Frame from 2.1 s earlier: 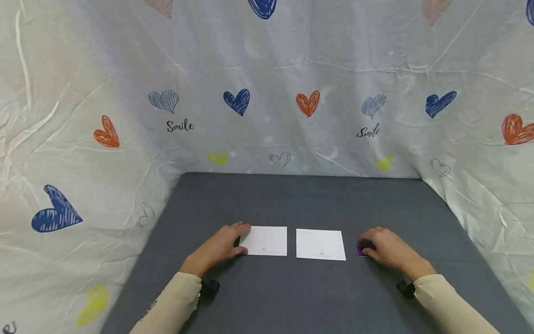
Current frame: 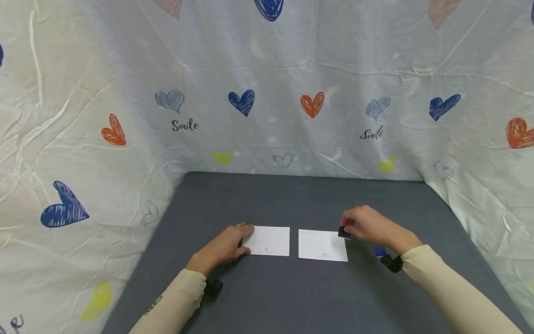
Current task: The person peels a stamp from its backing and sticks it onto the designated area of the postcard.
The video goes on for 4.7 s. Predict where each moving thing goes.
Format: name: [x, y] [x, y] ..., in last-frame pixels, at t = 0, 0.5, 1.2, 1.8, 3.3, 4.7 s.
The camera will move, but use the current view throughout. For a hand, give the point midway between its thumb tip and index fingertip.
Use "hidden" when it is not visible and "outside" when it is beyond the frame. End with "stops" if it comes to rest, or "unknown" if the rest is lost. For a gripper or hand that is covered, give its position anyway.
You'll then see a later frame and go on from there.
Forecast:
purple stamp: [344, 232] [321, 230] [305, 237] [296, 234] [288, 234] [287, 235]
left hand: [237, 237] [237, 237] [236, 237] [259, 227] [269, 230] [270, 235]
right hand: [326, 227] [305, 225] [288, 232] [280, 229] [272, 234] [272, 236]

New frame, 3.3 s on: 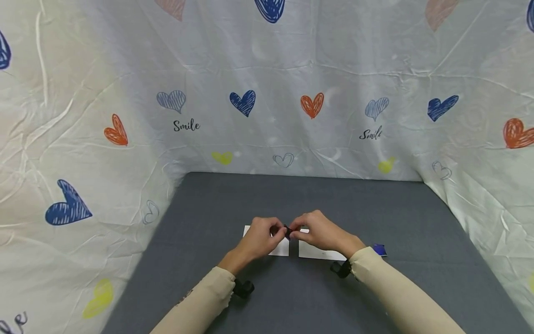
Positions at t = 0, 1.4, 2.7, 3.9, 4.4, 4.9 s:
white stamp backing paper: hidden hidden [327, 228] [377, 232] [376, 233] hidden
right hand: [272, 233] [272, 235] [314, 225] [364, 230] [360, 226] [337, 218]

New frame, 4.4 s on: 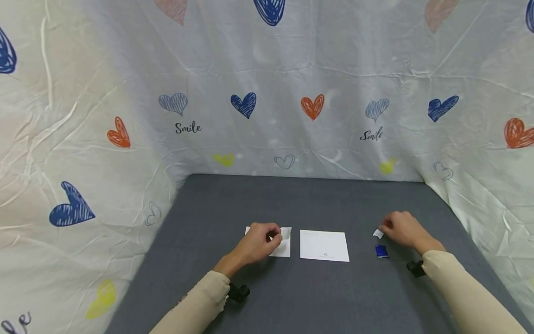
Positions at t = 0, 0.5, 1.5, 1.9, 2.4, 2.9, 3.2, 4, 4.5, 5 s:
left hand: [265, 235] [265, 235] [267, 236] [268, 236] [271, 237] [271, 238] [270, 232] [267, 221] [266, 220] [265, 226]
right hand: [362, 227] [338, 219] [298, 227] [284, 235] [277, 238] [275, 237] [277, 232] [273, 222] [272, 222] [273, 228]

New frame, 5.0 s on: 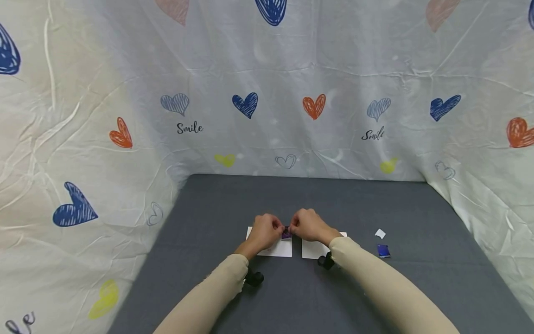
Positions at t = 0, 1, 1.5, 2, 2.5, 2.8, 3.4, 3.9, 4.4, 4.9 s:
left hand: [267, 226] [266, 229] [266, 228] [266, 231] [266, 232] [265, 232] [268, 219] [278, 221] [288, 230] [292, 237]
right hand: [275, 228] [274, 230] [273, 229] [273, 232] [274, 234] [275, 233] [304, 212] [335, 215] [351, 227] [363, 241]

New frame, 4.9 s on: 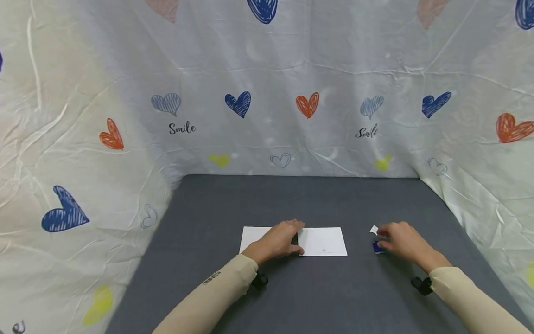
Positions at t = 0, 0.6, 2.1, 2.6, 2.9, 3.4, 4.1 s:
blue stamp: [378, 248] [378, 246] [378, 248] [376, 244] [366, 239] [350, 236] [340, 232]
right hand: [358, 238] [359, 243] [358, 242] [357, 237] [347, 233] [333, 230] [324, 227]

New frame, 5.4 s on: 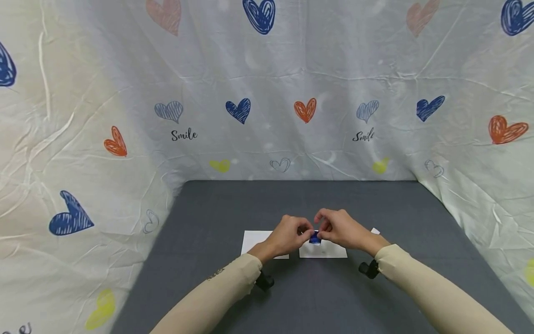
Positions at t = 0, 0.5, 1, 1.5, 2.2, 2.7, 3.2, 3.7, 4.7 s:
white stamp backing paper: hidden hidden hidden hidden hidden hidden [315, 231] [334, 223] [377, 246]
right hand: [300, 228] [300, 233] [295, 231] [293, 232] [293, 232] [292, 233] [300, 229] [322, 221] [366, 244]

